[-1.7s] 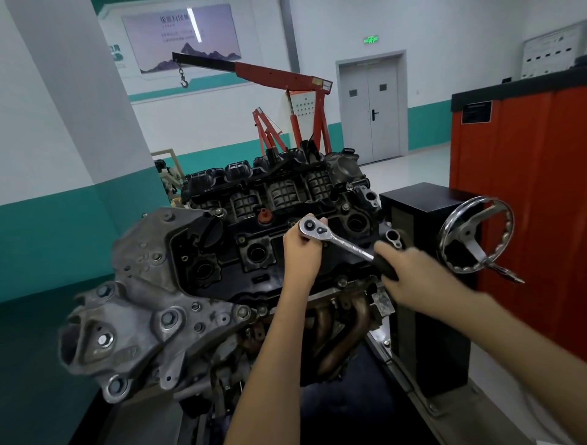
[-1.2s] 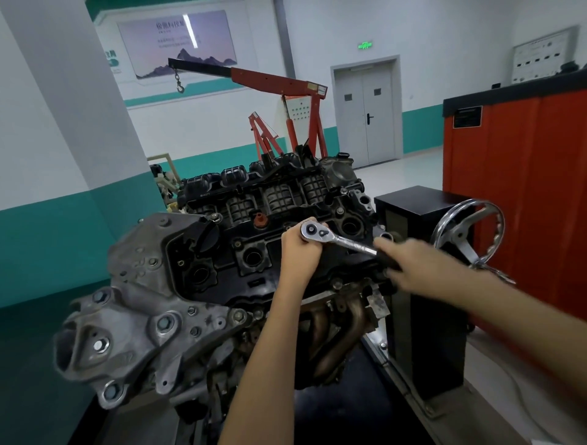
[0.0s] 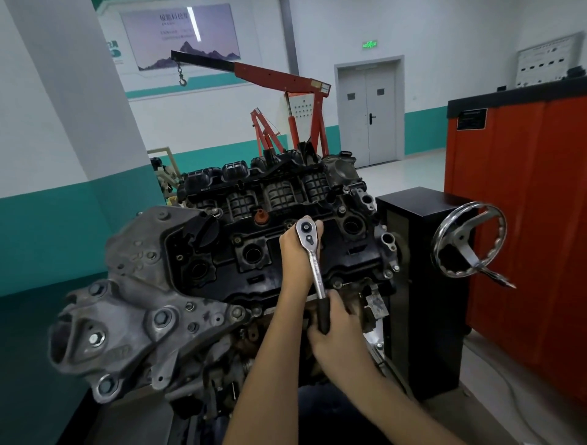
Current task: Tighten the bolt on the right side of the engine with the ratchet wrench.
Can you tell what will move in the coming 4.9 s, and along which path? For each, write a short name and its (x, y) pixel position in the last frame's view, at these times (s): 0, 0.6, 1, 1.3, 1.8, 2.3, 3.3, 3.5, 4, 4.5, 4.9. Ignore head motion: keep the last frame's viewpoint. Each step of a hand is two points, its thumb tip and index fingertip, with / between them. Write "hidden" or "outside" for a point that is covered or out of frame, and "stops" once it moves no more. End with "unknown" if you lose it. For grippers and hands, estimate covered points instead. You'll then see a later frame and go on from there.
chrome ratchet wrench with black grip: (316, 273) (342, 265) (346, 258) (345, 251) (353, 247) (320, 274) (352, 240) (346, 254) (353, 248) (316, 272) (350, 242)
left hand: (320, 224)/(307, 238) (320, 231)/(331, 239) (322, 228)/(322, 240) (319, 230)/(331, 235) (320, 231)/(330, 239) (320, 229)/(324, 243) (318, 232)/(331, 234) (320, 230)/(331, 236) (320, 229)/(330, 239) (319, 225)/(314, 239) (316, 234)/(328, 234)
right hand: (311, 325)/(311, 310) (359, 313)/(358, 301) (371, 303)/(361, 287) (374, 286)/(370, 272) (386, 279)/(375, 266) (314, 325)/(313, 308) (388, 264)/(376, 248) (373, 291)/(370, 277) (385, 280)/(372, 263) (314, 325)/(312, 306) (385, 260)/(376, 244)

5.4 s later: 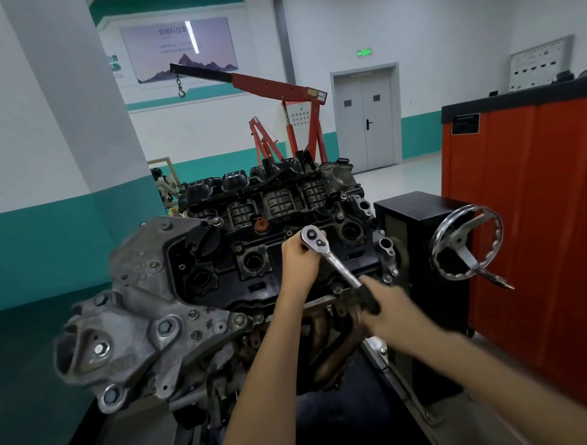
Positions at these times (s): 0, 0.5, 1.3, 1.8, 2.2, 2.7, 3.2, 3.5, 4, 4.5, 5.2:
chrome ratchet wrench with black grip: (340, 268) (319, 278) (314, 280) (342, 260) (340, 269) (319, 279) (344, 241) (319, 279) (346, 251) (350, 254) (349, 259)
left hand: (320, 235)/(329, 247) (319, 232)/(312, 247) (319, 232)/(309, 249) (316, 238)/(327, 243) (319, 238)/(326, 253) (321, 233)/(315, 248) (310, 239)/(318, 244) (320, 234)/(321, 251) (313, 242)/(321, 249) (316, 239)/(323, 249) (316, 239)/(317, 252)
right hand: (363, 314)/(350, 295) (317, 329)/(315, 315) (307, 330)/(308, 306) (370, 295)/(367, 278) (359, 314)/(349, 299) (316, 331)/(312, 309) (380, 253)/(370, 239) (316, 330)/(316, 314) (380, 273)/(373, 258) (381, 287)/(369, 270) (377, 299)/(361, 280)

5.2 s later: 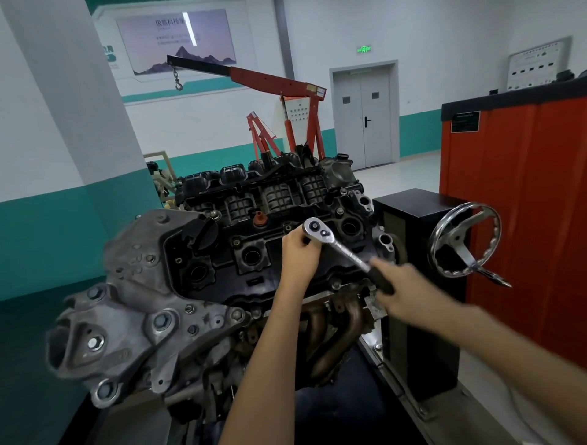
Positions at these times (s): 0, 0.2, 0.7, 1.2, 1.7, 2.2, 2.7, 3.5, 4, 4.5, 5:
chrome ratchet wrench with black grip: (349, 255) (345, 234) (332, 268) (329, 272) (345, 237) (341, 264) (320, 275) (316, 276) (342, 250) (350, 245) (320, 275)
left hand: (316, 234)/(317, 247) (309, 236)/(319, 241) (324, 222)/(313, 243) (324, 221)/(323, 240) (317, 225)/(307, 239) (323, 224)/(311, 241) (318, 222)/(314, 238) (320, 224)/(307, 239) (317, 225)/(319, 242) (319, 231)/(327, 243) (321, 224)/(319, 243)
right hand: (376, 295)/(361, 276) (380, 243)/(372, 232) (350, 314)/(340, 299) (333, 322)/(328, 302) (382, 246)/(371, 237) (364, 311)/(350, 296) (315, 327)/(312, 311) (310, 329)/(307, 312) (376, 278)/(369, 265) (385, 274)/(371, 259) (316, 328)/(314, 308)

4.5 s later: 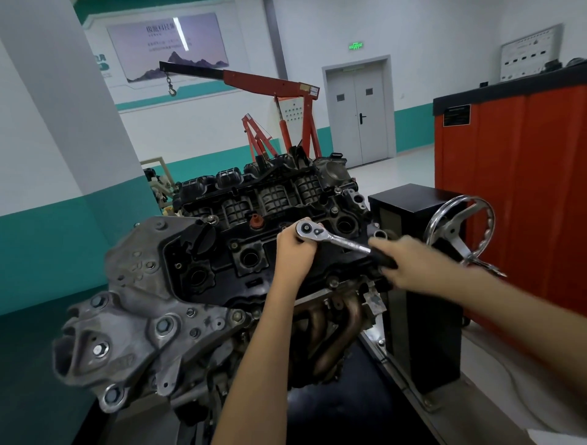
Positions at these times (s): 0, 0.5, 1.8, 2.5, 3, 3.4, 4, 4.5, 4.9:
chrome ratchet wrench with black grip: (345, 243) (317, 273) (329, 269) (333, 264) (347, 234) (315, 273) (327, 270) (346, 237) (320, 273)
left hand: (315, 231)/(322, 242) (317, 224)/(315, 243) (317, 225)/(321, 242) (316, 224)/(314, 243) (311, 234)/(324, 238) (315, 226)/(309, 240) (316, 226)/(315, 242) (311, 233)/(323, 236) (315, 226)/(314, 243)
right hand: (380, 270)/(367, 256) (316, 326)/(312, 306) (340, 316)/(340, 303) (352, 307)/(352, 292) (380, 244)/(372, 235) (312, 327)/(309, 309) (339, 319)/(335, 302) (381, 250)/(369, 237) (323, 323)/(318, 300)

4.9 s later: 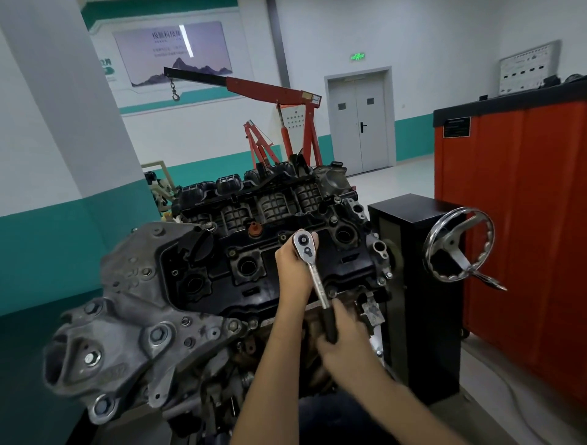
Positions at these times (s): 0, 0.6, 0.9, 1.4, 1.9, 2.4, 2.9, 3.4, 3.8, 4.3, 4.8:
chrome ratchet wrench with black grip: (317, 284) (315, 283) (345, 255) (314, 284) (336, 271) (349, 247) (319, 282) (327, 279) (346, 256) (313, 284) (339, 254)
left hand: (313, 236)/(311, 253) (314, 233)/(305, 249) (315, 239)/(324, 249) (315, 238)/(310, 253) (310, 238)/(317, 249) (311, 243)/(323, 244) (314, 240)/(314, 255) (315, 236)/(314, 255) (311, 242)/(321, 250) (313, 237)/(309, 254) (307, 243)/(315, 246)
right hand: (319, 335)/(314, 311) (316, 334)/(313, 314) (378, 286)/(364, 270) (310, 337)/(307, 315) (359, 314)/(354, 296) (382, 264)/(370, 252) (322, 335)/(317, 311) (342, 326)/(340, 309) (380, 285)/(367, 271) (308, 336)/(306, 321) (374, 275)/(365, 261)

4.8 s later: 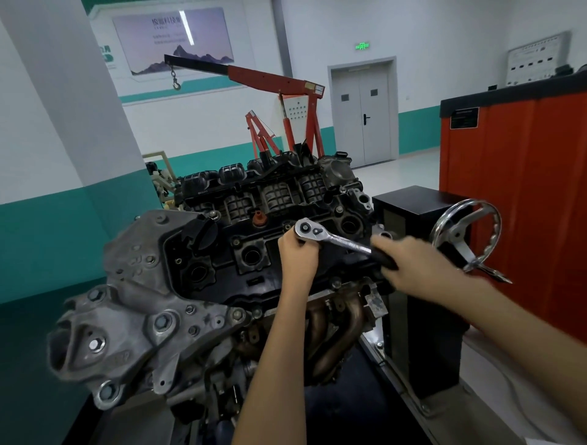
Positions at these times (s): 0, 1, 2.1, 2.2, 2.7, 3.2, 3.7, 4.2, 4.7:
chrome ratchet wrench with black grip: (345, 243) (319, 274) (351, 232) (350, 244) (353, 249) (314, 275) (341, 255) (352, 238) (322, 272)
left hand: (312, 232)/(320, 234) (311, 226)/(313, 233) (312, 234)/(324, 236) (313, 235)/(321, 241) (317, 233)/(319, 243) (317, 225)/(308, 240) (314, 231)/(322, 238) (312, 233)/(319, 238) (318, 226)/(309, 241)
right hand: (380, 265)/(371, 251) (313, 325)/(310, 307) (384, 242)/(376, 233) (381, 268)/(372, 256) (383, 288)/(373, 277) (306, 327)/(306, 303) (368, 292)/(367, 280) (386, 257)/(374, 243) (329, 324)/(322, 303)

